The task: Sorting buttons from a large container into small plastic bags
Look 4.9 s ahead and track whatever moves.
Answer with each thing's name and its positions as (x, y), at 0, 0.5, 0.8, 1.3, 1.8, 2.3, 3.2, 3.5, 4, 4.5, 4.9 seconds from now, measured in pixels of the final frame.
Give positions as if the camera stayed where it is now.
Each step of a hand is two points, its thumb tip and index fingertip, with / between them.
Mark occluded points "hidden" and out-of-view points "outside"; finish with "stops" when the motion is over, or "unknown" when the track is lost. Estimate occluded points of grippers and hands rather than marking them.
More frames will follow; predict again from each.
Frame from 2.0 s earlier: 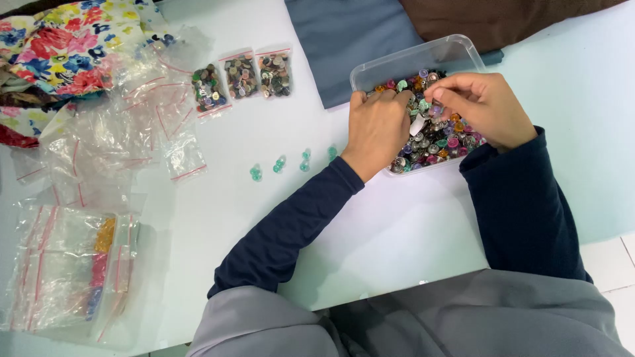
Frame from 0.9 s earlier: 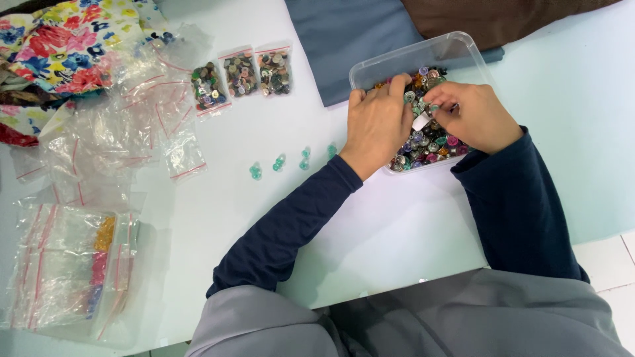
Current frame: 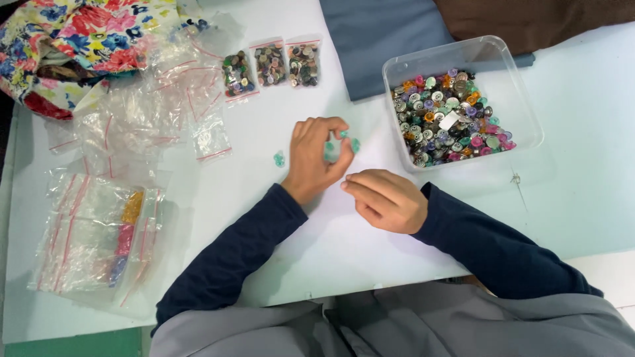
small clear zip bag with red seal: (210, 138) (210, 138) (210, 138) (210, 138) (211, 141) (232, 142) (248, 166) (248, 168) (248, 177) (211, 153) (223, 156)
translucent green buttons: (343, 134) (240, 168) (238, 171) (236, 172) (234, 174) (234, 174) hidden hidden hidden hidden (243, 183)
left hand: (348, 139)/(347, 129) (248, 169)/(245, 162) (248, 175)/(241, 160) (241, 171)/(231, 161) (218, 163)/(216, 154) (236, 163)/(219, 151) (244, 161)/(245, 156) (246, 160)/(244, 155) (222, 162)/(259, 168) (171, 139)/(201, 124) (188, 141)/(212, 131)
right hand: (355, 187)/(342, 187) (279, 194)/(276, 192) (255, 171)/(241, 158) (255, 168)/(244, 155) (255, 168)/(251, 159) (246, 189)/(246, 158) (252, 166)/(249, 156) (251, 171)/(249, 164) (265, 165)/(265, 164) (255, 179)/(229, 171) (254, 186)/(243, 190)

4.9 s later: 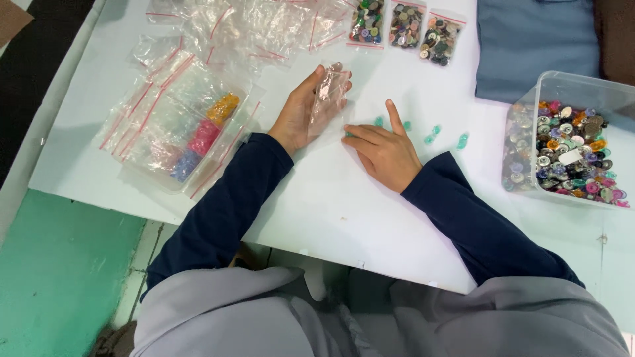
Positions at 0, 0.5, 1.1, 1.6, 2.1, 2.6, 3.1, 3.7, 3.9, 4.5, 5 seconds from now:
small clear zip bag with red seal: (328, 99) (350, 134) (356, 127) (349, 114) (373, 152) (372, 130) (369, 127) (381, 148) (381, 145) (374, 128) (395, 144)
translucent green buttons: (349, 134) (393, 108) (350, 135) (347, 126) (361, 160) hidden hidden hidden hidden hidden hidden
pair of translucent green buttons: (379, 123) (379, 123) (379, 123) (393, 128) (407, 133) (370, 143) hidden hidden hidden hidden hidden
left hand: (322, 67)/(340, 68) (362, 113)/(380, 111) (358, 100)/(381, 105) (346, 78)/(371, 87) (384, 134)/(399, 136) (372, 101)/(396, 110) (365, 92)/(391, 105) (390, 133)/(405, 130) (388, 126)/(404, 124) (370, 95)/(396, 105) (400, 113)/(418, 126)
right hand: (355, 142)/(344, 141) (392, 114)/(401, 105) (403, 115)/(397, 102) (379, 138)/(370, 141) (406, 138)/(419, 132) (429, 134)/(420, 121) (401, 141)/(395, 135) (412, 136)/(415, 127) (421, 134)/(409, 123) (423, 144)/(427, 120) (422, 147)/(421, 143)

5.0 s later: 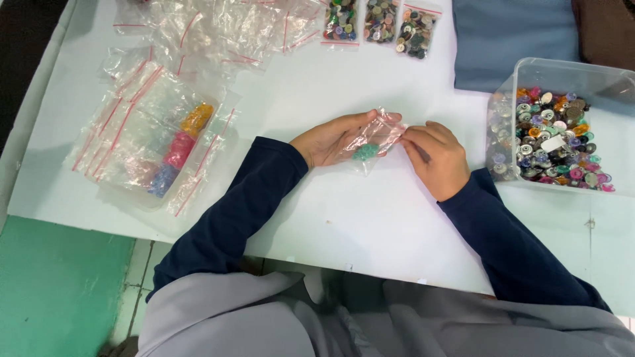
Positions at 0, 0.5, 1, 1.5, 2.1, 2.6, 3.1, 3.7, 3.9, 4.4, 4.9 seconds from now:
small clear zip bag with red seal: (373, 140) (392, 149) (382, 123) (387, 139) (391, 148) (387, 131) (407, 124) (425, 101) (419, 106) (421, 98) (421, 104)
left hand: (375, 107)/(396, 119) (404, 125)/(417, 128) (376, 86)/(402, 95) (395, 109)/(414, 118) (403, 125)/(418, 126) (381, 101)/(407, 103) (388, 104)/(410, 106) (405, 129)/(409, 125) (402, 130)/(409, 123) (406, 127)/(408, 124) (404, 139)/(404, 135)
right hand: (402, 141)/(401, 137) (425, 129)/(421, 123) (431, 135)/(436, 113) (431, 121)/(437, 106) (431, 132)/(431, 124) (423, 128)/(433, 108) (422, 125)/(422, 122) (427, 120)/(428, 113) (418, 128)/(418, 123) (426, 123)/(419, 124) (420, 128)/(417, 126)

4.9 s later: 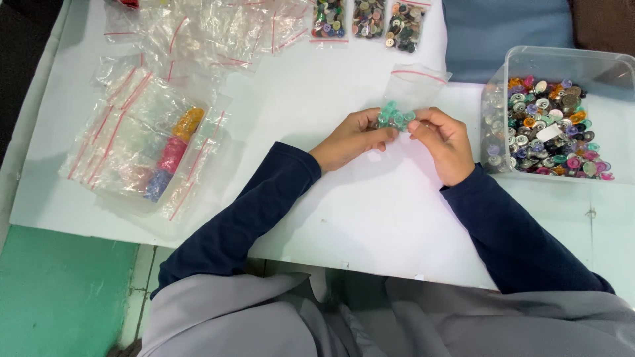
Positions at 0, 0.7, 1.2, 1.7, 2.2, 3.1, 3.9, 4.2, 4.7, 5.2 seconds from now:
small clear zip bag with red seal: (411, 99) (423, 100) (422, 107) (423, 98) (421, 94) (415, 110) (427, 106) (426, 106) (426, 98) (422, 102)
right hand: (411, 124)/(408, 122) (414, 123)/(409, 121) (415, 126)/(416, 124) (417, 117)/(424, 113) (419, 119)/(420, 108) (408, 130)/(404, 126) (411, 127)/(405, 127) (409, 126)/(406, 128) (421, 124)/(420, 121) (416, 125)/(417, 122)

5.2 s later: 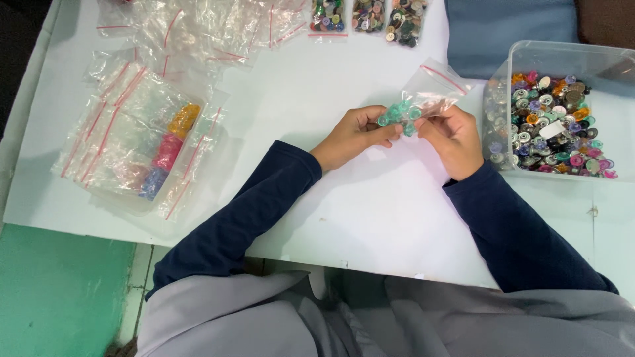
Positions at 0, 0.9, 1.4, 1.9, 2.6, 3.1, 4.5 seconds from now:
small clear zip bag with red seal: (424, 97) (416, 105) (418, 101) (411, 101) (415, 94) (423, 104) (417, 104)
left hand: (399, 132)/(404, 126) (404, 145)/(397, 145) (401, 131)/(404, 125) (400, 126)/(400, 130) (394, 111)/(403, 111) (396, 122)/(400, 115) (395, 138)/(399, 131)
right hand: (417, 121)/(418, 117) (411, 126)/(412, 122) (414, 121)/(415, 118) (406, 129)/(407, 121) (410, 123)/(412, 116) (411, 119)/(406, 108) (406, 130)/(408, 116)

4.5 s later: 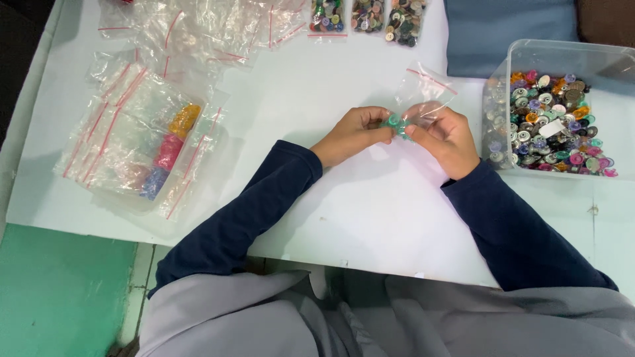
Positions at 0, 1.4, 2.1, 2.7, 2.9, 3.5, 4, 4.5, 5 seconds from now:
small clear zip bag with red seal: (417, 103) (420, 100) (429, 110) (425, 103) (428, 108) (437, 113) (434, 115) stops
left hand: (395, 137)/(399, 129) (400, 133)/(404, 126) (400, 132)/(406, 124) (399, 129)/(404, 123) (401, 131)/(404, 125) (402, 130)/(406, 127) (403, 131)/(409, 126) (403, 139)/(406, 128) (404, 135)/(411, 135)
right hand: (406, 129)/(407, 114) (407, 128)/(413, 110) (407, 128)/(411, 112) (420, 117)/(414, 107) (414, 117)/(413, 111) (411, 119)/(411, 110) (409, 119)/(407, 117) (415, 118)/(412, 116) (409, 123)/(404, 119)

